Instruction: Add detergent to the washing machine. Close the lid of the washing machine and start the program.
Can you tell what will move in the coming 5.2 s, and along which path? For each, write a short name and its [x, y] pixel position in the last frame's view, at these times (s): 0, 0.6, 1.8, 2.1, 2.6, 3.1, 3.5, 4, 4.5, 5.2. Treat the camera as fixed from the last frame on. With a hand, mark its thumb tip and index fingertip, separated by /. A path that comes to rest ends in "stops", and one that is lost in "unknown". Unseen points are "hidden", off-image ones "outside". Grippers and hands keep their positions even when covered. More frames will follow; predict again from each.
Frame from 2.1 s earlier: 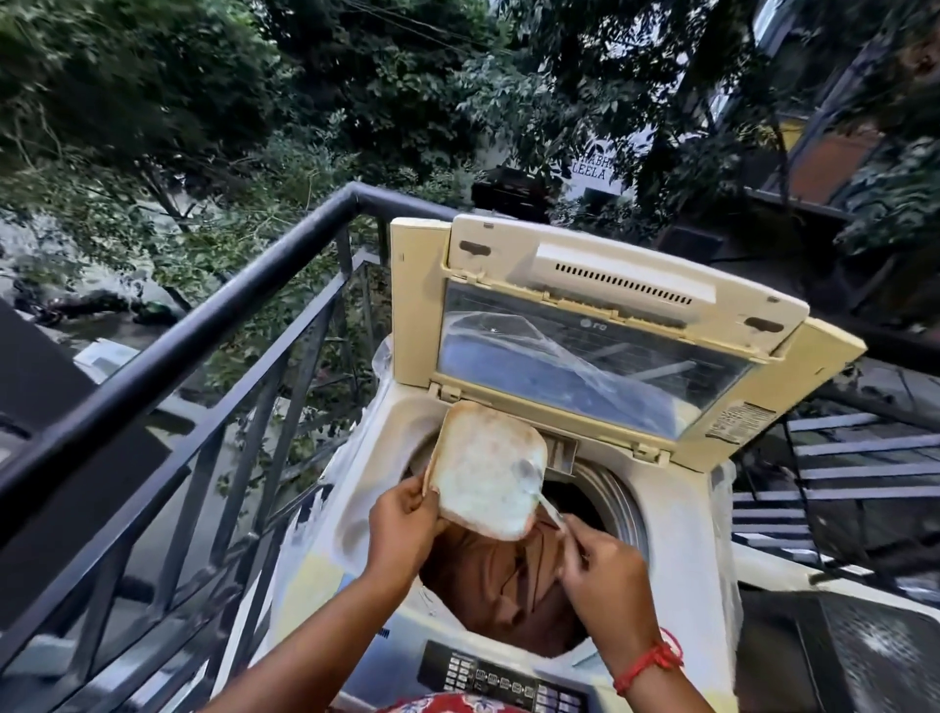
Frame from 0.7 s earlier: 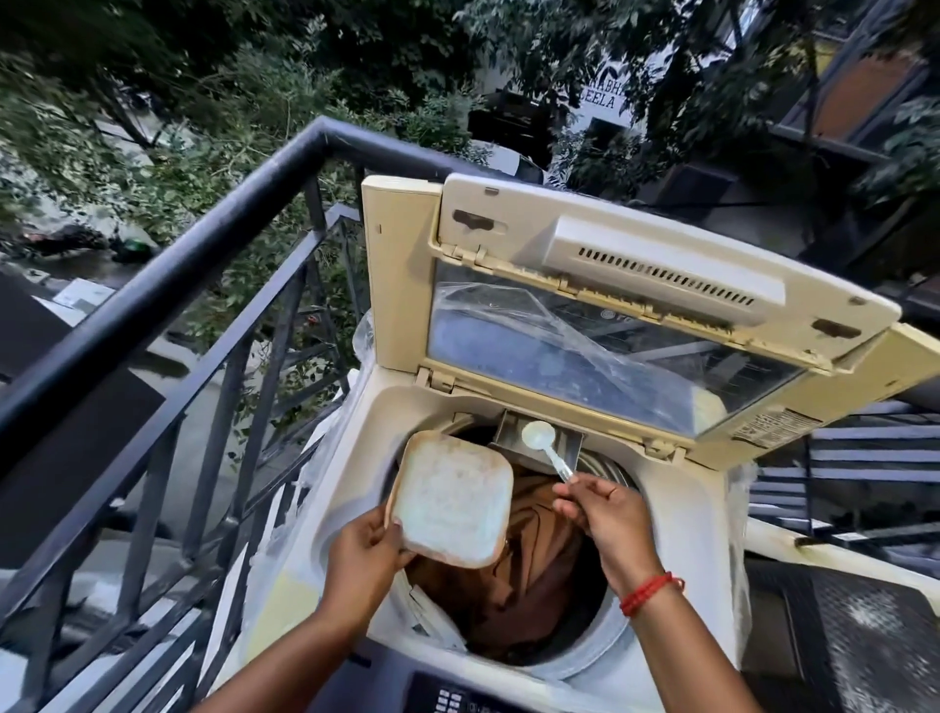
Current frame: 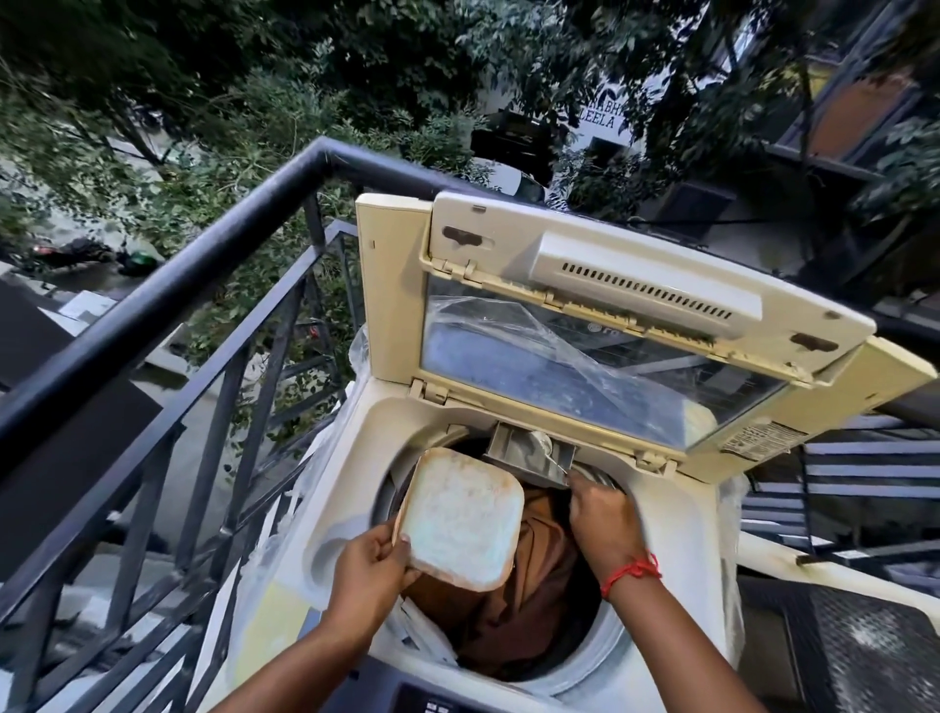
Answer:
square detergent container: [460, 519] [604, 550] outside [887, 707] [885, 697] stops
metal spoon: [555, 460] [605, 552] outside outside [882, 706] stops
left hand: [403, 541]/[410, 528] [548, 566]/[570, 558] [897, 693]/[882, 680] [845, 680]/[843, 671] [852, 677]/[850, 658] [838, 670]/[837, 618] [805, 569]/[820, 512] [520, 531]/[521, 478] [513, 511]/[514, 465] [517, 499]/[519, 438]
right hand: [583, 513]/[567, 492] [644, 606]/[629, 583] outside outside outside outside/[896, 702] [873, 588]/[838, 556] [551, 529]/[554, 502] [532, 510]/[545, 474] [534, 498]/[546, 450]

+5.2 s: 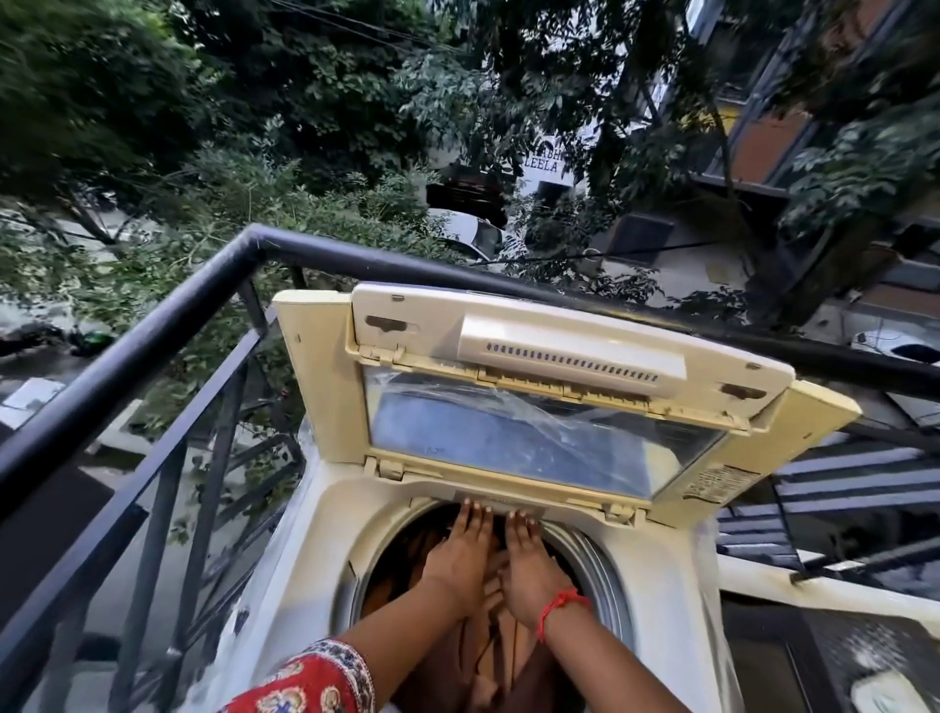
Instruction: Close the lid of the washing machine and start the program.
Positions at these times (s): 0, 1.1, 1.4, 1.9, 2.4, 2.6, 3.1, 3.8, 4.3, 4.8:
washing machine detergent drawer: [498, 504] [494, 573] [494, 573] hidden hidden hidden hidden hidden hidden hidden
folding washing machine lid with window: [536, 419] [532, 461] [531, 510] [509, 625] [497, 637] [494, 634] [493, 631] [490, 617] stops
left hand: [489, 572]/[485, 504] [516, 413]/[505, 387] [508, 509]/[497, 473] outside/[467, 676] outside outside outside outside/[422, 669] outside/[436, 656] outside/[436, 658]
right hand: [505, 570]/[514, 513] [659, 439]/[657, 428] [649, 553]/[645, 517] outside outside outside outside outside outside outside

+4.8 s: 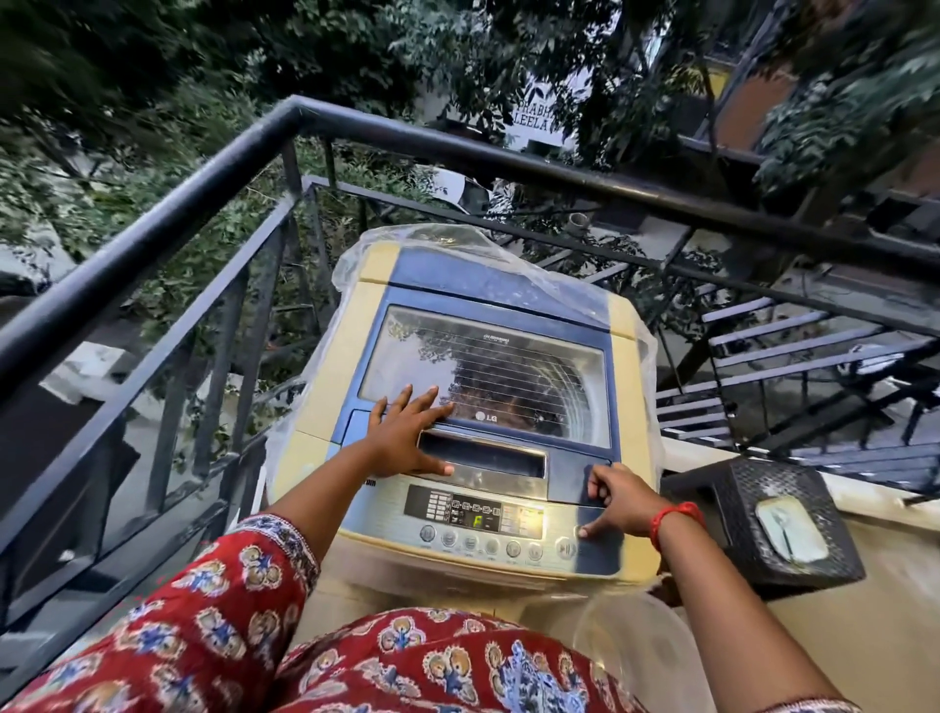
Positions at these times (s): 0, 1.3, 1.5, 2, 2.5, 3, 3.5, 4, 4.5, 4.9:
left hand: [452, 468]/[450, 402] [453, 467]/[451, 402] [453, 467]/[452, 402] [451, 466]/[450, 403] [451, 467]/[451, 403] [451, 466]/[450, 404] [459, 421]/[475, 443] [463, 419]/[480, 450] stops
right hand: [576, 538]/[593, 500] [560, 551]/[589, 498] [559, 548]/[588, 497] [557, 547]/[587, 494] [558, 549]/[588, 495] [550, 449]/[532, 481] [514, 442]/[483, 470] [508, 435]/[482, 463] stops

